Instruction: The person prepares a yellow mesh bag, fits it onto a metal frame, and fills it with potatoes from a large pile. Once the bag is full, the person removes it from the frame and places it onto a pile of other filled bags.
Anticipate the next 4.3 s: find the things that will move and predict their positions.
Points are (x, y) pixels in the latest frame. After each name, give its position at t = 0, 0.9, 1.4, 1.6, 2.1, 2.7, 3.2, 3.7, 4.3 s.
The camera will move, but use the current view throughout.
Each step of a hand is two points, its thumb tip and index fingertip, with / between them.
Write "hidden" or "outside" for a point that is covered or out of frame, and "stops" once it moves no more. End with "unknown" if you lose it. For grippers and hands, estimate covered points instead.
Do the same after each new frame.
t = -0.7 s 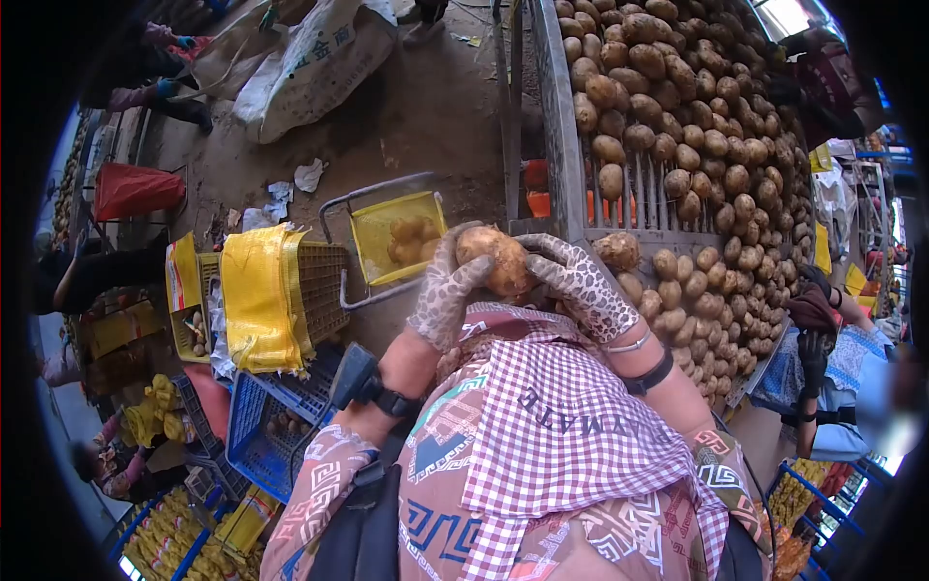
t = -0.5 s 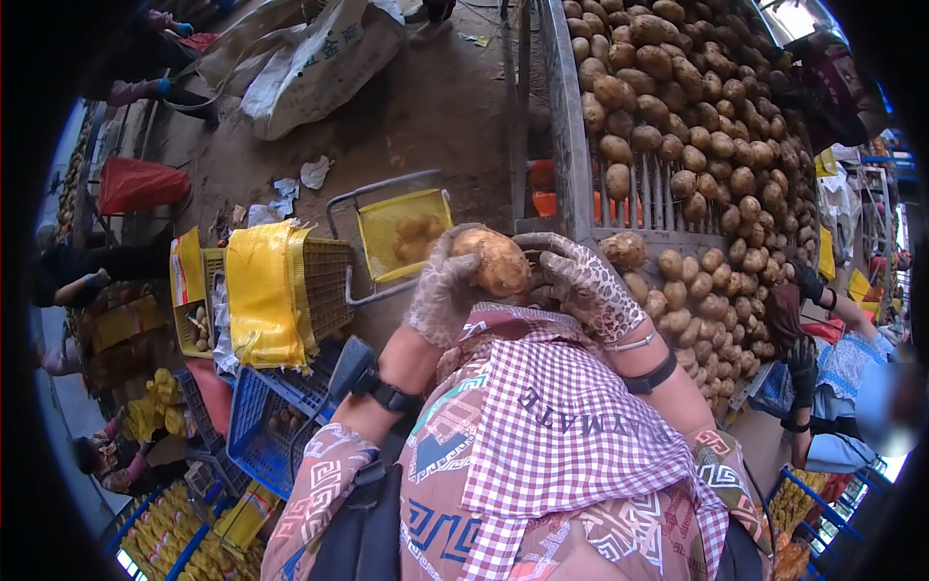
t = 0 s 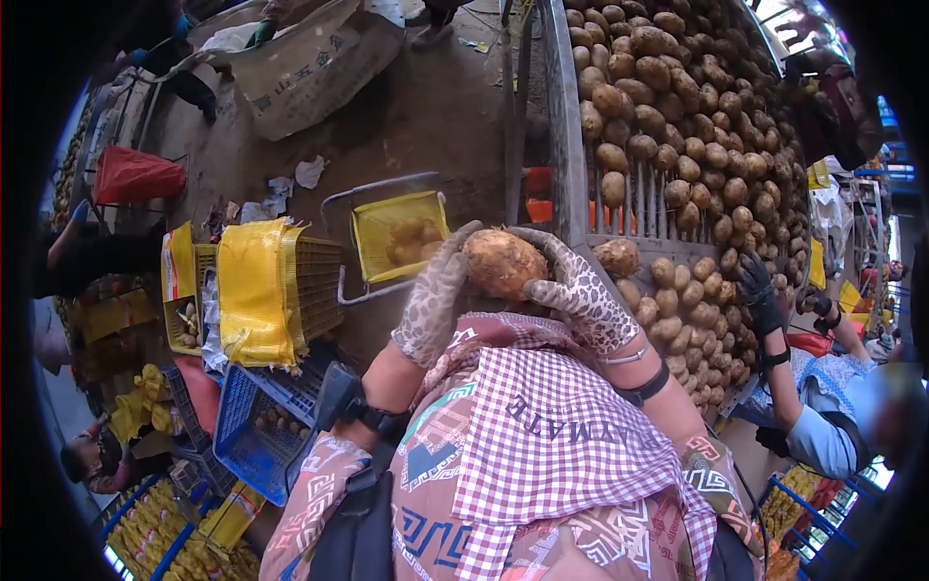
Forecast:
large oblong potato: (502, 263) (470, 244) (408, 278) (260, 77) hidden hidden hidden hidden hidden
round potato: hidden hidden hidden hidden hidden (752, 265) (710, 233) (699, 245) (687, 277)
oval potato: hidden hidden hidden hidden hidden hidden (731, 231) (733, 206) (690, 238)
left hand: (460, 254)/(477, 224) (458, 294)/(444, 208) (380, 253)/(399, 250) (252, 121)/(276, 108) (580, 205)/(585, 196) (678, 310)/(680, 291) (709, 202)/(708, 216) (709, 216)/(706, 216) (689, 221)/(700, 238)
right hand: (528, 289)/(511, 235) (519, 279)/(539, 196) (540, 259)/(547, 215) (549, 261)/(556, 219) (666, 303)/(671, 284) (739, 275)/(757, 255) (740, 217)/(740, 205) (739, 205)/(743, 189) (768, 211)/(771, 196)

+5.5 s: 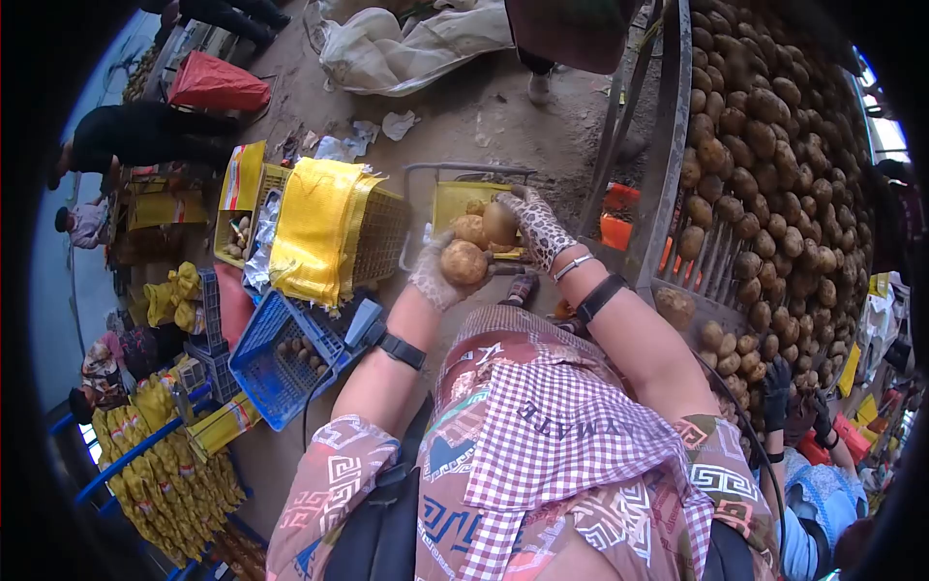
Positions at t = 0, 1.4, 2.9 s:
metal frame with yellow mesh bag: (467, 212) (469, 223) (480, 234)
left hand: (448, 225)/(475, 232) (436, 226)/(422, 226) (444, 232)/(437, 236)
right hand: (501, 196)/(503, 194) (740, 300)/(772, 306) (399, 261)/(412, 250)

